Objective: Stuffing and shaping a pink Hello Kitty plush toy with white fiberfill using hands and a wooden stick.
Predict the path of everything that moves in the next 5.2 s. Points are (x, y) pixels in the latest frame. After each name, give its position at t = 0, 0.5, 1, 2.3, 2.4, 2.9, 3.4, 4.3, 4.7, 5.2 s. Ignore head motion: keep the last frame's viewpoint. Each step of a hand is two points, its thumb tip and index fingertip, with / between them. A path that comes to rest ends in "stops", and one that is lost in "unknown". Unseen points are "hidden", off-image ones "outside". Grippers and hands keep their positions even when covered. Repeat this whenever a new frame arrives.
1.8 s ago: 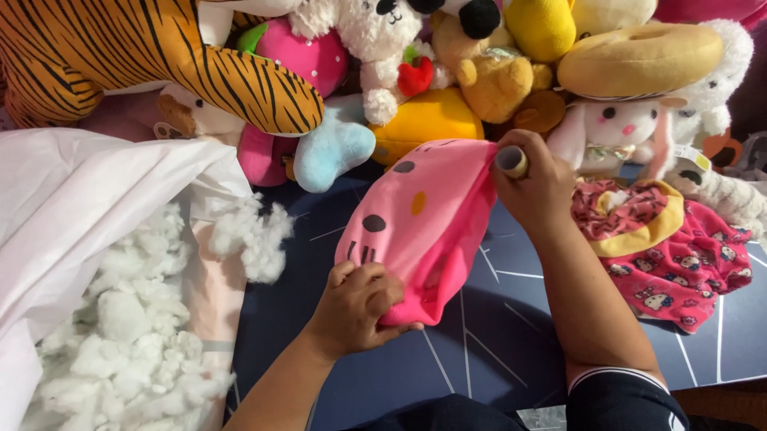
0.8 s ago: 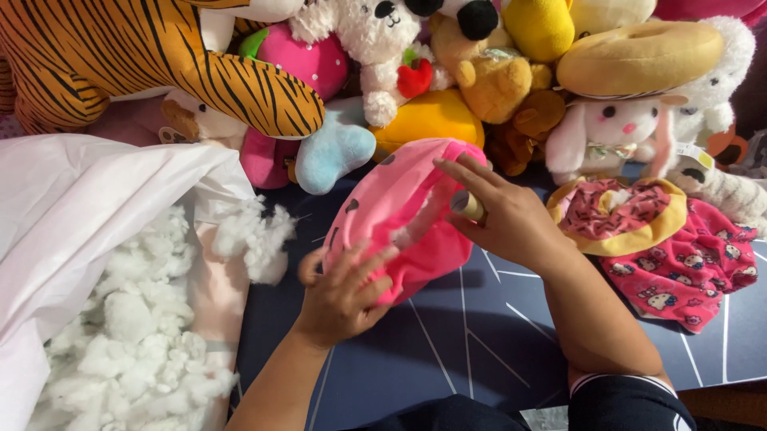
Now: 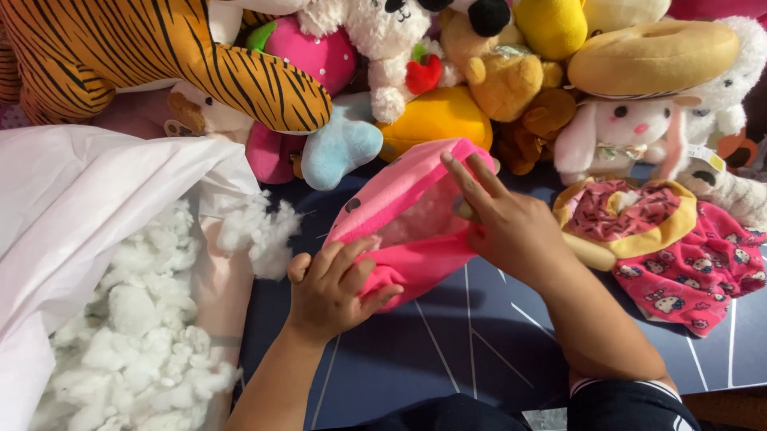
pink Hello Kitty plush cover: (410, 221) (413, 226) (406, 229) (428, 220) (432, 228) (431, 233) (427, 230) (427, 231) stops
wooden stick: (537, 236) (569, 254) (494, 264) (511, 228) (449, 236) (450, 241) (445, 256) (454, 213) (471, 200) (445, 251)
left hand: (401, 280)/(371, 261) (405, 289)/(395, 286) (411, 303)/(407, 303) (383, 278)/(385, 230) (388, 286)/(397, 246) (380, 278)/(389, 244) (382, 280)/(385, 251) (385, 290)/(394, 250) (394, 298)/(402, 251) (396, 290)/(405, 252)
right hand: (471, 225)/(450, 156) (652, 265)/(665, 269) (522, 260)/(538, 256) (531, 207)/(539, 211) (450, 228)/(460, 229) (443, 233)/(452, 239) (427, 257)/(442, 247) (432, 205)/(445, 210) (458, 190)/(466, 187) (445, 232)/(459, 227)

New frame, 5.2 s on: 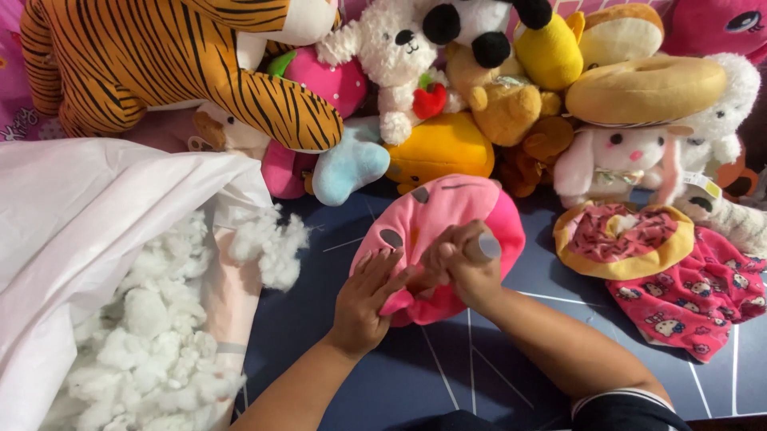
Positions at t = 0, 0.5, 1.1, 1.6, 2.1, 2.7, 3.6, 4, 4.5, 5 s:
wooden stick: (453, 263) (450, 268) (512, 250) (522, 235) (484, 241) (461, 253) (466, 245) (474, 234) (470, 247) (469, 250)
left hand: (405, 300)/(415, 264) (402, 296)/(406, 269) (400, 306)/(411, 272) (400, 307)/(413, 272) (403, 300)/(415, 278) (413, 300)/(420, 280) (414, 300)/(419, 281) (414, 303)/(421, 283) (421, 309)/(426, 285) (422, 308)/(424, 285)
right hand: (454, 245)/(467, 241) (452, 263)/(470, 259) (505, 236)/(521, 241) (502, 220)/(512, 240) (476, 233)/(495, 226) (462, 242)/(478, 241) (456, 239)/(469, 239) (466, 229)/(478, 220) (461, 238)/(478, 240) (461, 247)/(475, 244)

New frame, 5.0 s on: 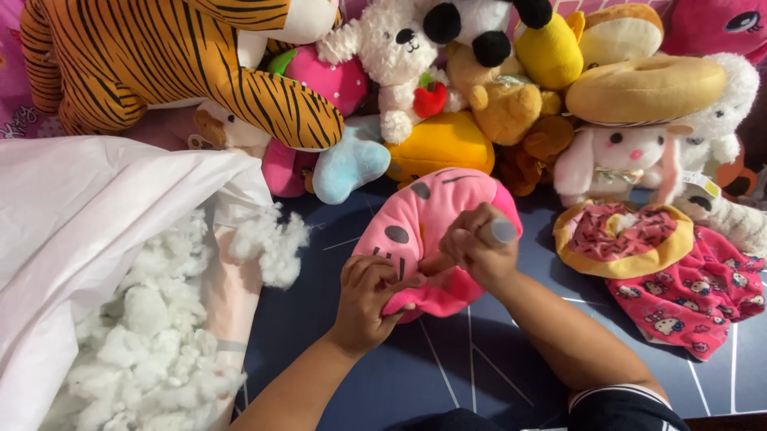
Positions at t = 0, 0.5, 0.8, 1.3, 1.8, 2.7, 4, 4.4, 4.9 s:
wooden stick: (467, 247) (477, 240) (487, 250) (461, 258) (473, 241) (465, 248) (479, 226) (490, 217) (499, 207)
right hand: (459, 244)/(474, 240) (462, 236)/(478, 234) (485, 247)/(507, 248) (454, 254)/(470, 250) (460, 236)/(478, 234) (456, 243)/(471, 241) (465, 217)/(479, 215) (483, 209)/(491, 201) (488, 198)/(500, 196)

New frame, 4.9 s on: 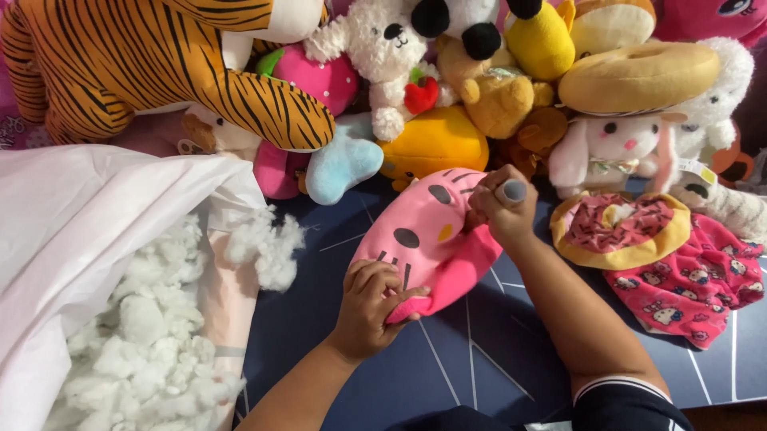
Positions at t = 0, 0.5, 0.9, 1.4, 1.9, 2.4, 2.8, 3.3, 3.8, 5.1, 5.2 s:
wooden stick: (495, 204) (513, 201) (507, 199) (525, 205) (544, 207) (537, 204) (539, 205) (512, 213) (484, 217) (469, 231) (497, 239)
right hand: (484, 195)/(496, 193) (501, 194)/(513, 187) (497, 187)/(509, 185) (520, 194)/(534, 189) (540, 189)/(554, 191) (535, 194)/(550, 191) (539, 194)/(548, 199) (504, 203)/(508, 203) (477, 204)/(487, 202) (456, 217)/(473, 223) (487, 228)/(509, 235)

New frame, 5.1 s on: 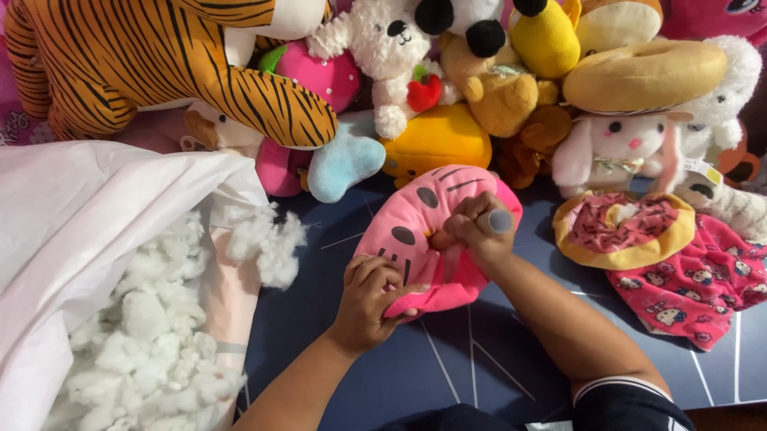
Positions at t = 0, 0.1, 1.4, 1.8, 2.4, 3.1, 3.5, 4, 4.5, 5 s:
wooden stick: (471, 231) (496, 238) (483, 261) (483, 260) (517, 247) (493, 226) (498, 213) (513, 211) (535, 201) (521, 205)
right hand: (458, 217)/(475, 223) (489, 229)/(510, 236) (469, 262)/(486, 256) (478, 266)/(493, 259) (516, 247)/(534, 247) (479, 211)/(491, 217) (486, 203)/(500, 203) (510, 202)/(527, 201) (531, 190)/(549, 198) (508, 197)/(526, 207)

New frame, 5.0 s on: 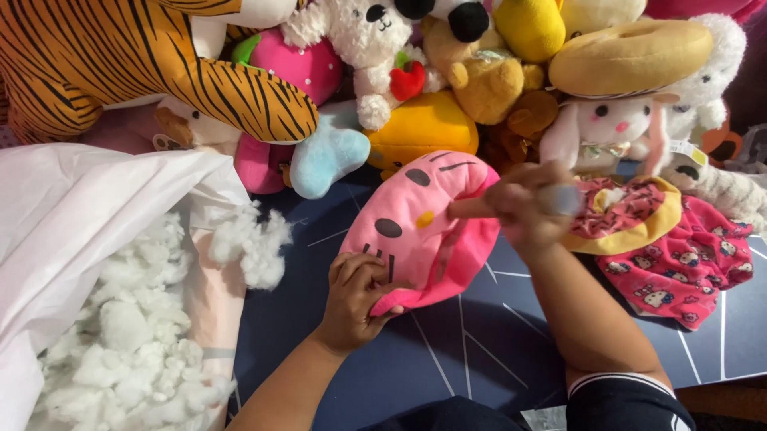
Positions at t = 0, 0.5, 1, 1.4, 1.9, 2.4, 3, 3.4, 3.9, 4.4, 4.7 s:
pink Hello Kitty plush cover: (419, 231) (421, 233) (421, 234) (409, 223) (387, 237) (391, 259) (397, 237) (392, 234) (372, 229) (378, 226) (376, 221)
wooden stick: (513, 205) (517, 221) (538, 212) (586, 180) (521, 177) (298, 126) (402, 160) (390, 198) stops
clump of white fiberfill: (251, 243) (251, 243) (251, 243) (251, 243) (251, 243) (251, 243) (251, 243) (251, 243) (251, 243) (267, 254) (414, 255)
left hand: (412, 312)/(403, 291) (383, 325)/(393, 283) (398, 284)/(434, 274) (349, 247)/(353, 225) (378, 292)/(379, 247) (370, 308)/(377, 289) (343, 277)/(355, 251) (316, 249)/(331, 221) (287, 256)/(246, 213) (289, 272)/(267, 259) (404, 282)/(395, 248)
right hand: (496, 186)/(515, 196) (458, 237)/(450, 215) (443, 215)/(439, 203) (453, 195)/(448, 166) (472, 208)/(467, 195) (376, 195)/(393, 176) (444, 164)/(458, 139) (456, 174)/(455, 139) (420, 211)/(399, 204) (419, 194)/(413, 184) (420, 203)/(407, 195)

